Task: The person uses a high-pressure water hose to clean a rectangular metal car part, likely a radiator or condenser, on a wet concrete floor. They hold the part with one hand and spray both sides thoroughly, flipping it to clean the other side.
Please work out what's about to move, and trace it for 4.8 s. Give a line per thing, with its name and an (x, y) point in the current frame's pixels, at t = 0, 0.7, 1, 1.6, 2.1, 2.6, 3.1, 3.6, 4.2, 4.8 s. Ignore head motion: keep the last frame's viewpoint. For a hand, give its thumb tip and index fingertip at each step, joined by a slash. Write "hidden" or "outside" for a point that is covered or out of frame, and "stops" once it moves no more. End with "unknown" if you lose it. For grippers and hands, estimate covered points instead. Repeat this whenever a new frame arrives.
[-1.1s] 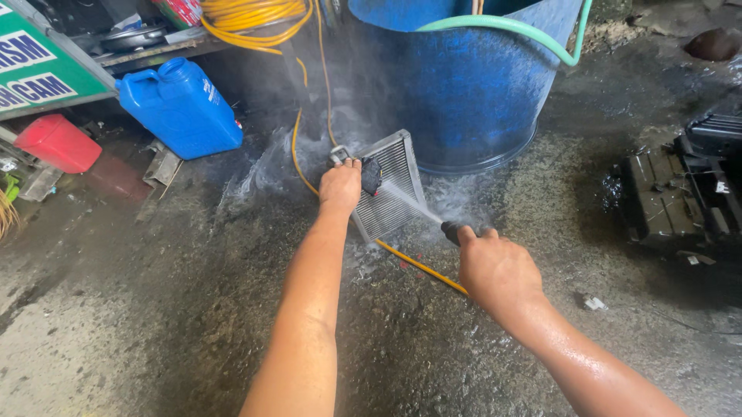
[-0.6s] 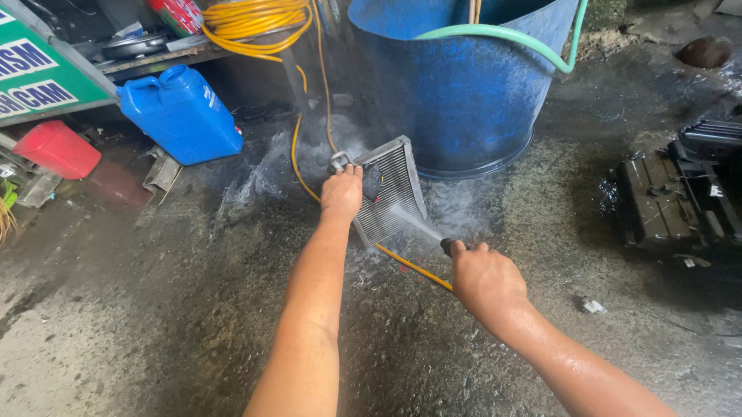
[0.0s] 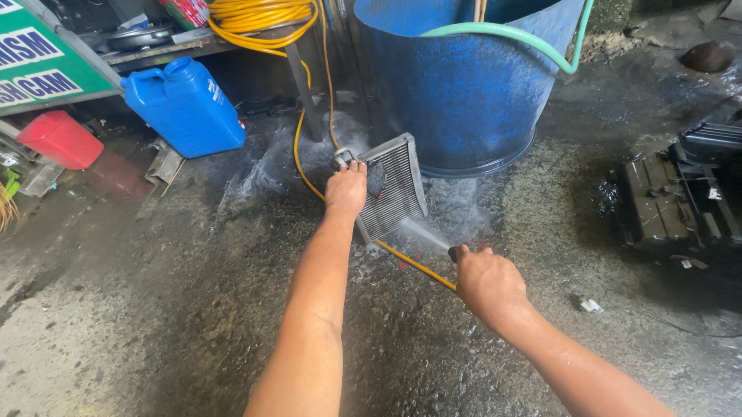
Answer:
black spray nozzle: (456, 254) (443, 244) (441, 249) (440, 254) (442, 262) (440, 266) (439, 264) (439, 266) (433, 270) (430, 269)
right hand: (471, 264)/(466, 254) (468, 267)/(463, 249) (465, 271)/(459, 253) (465, 277)/(459, 257) (465, 279)/(455, 260) (458, 282)/(452, 267) (462, 281)/(450, 261) (458, 283)/(452, 266) (456, 288)/(447, 271) (454, 290)/(444, 266)

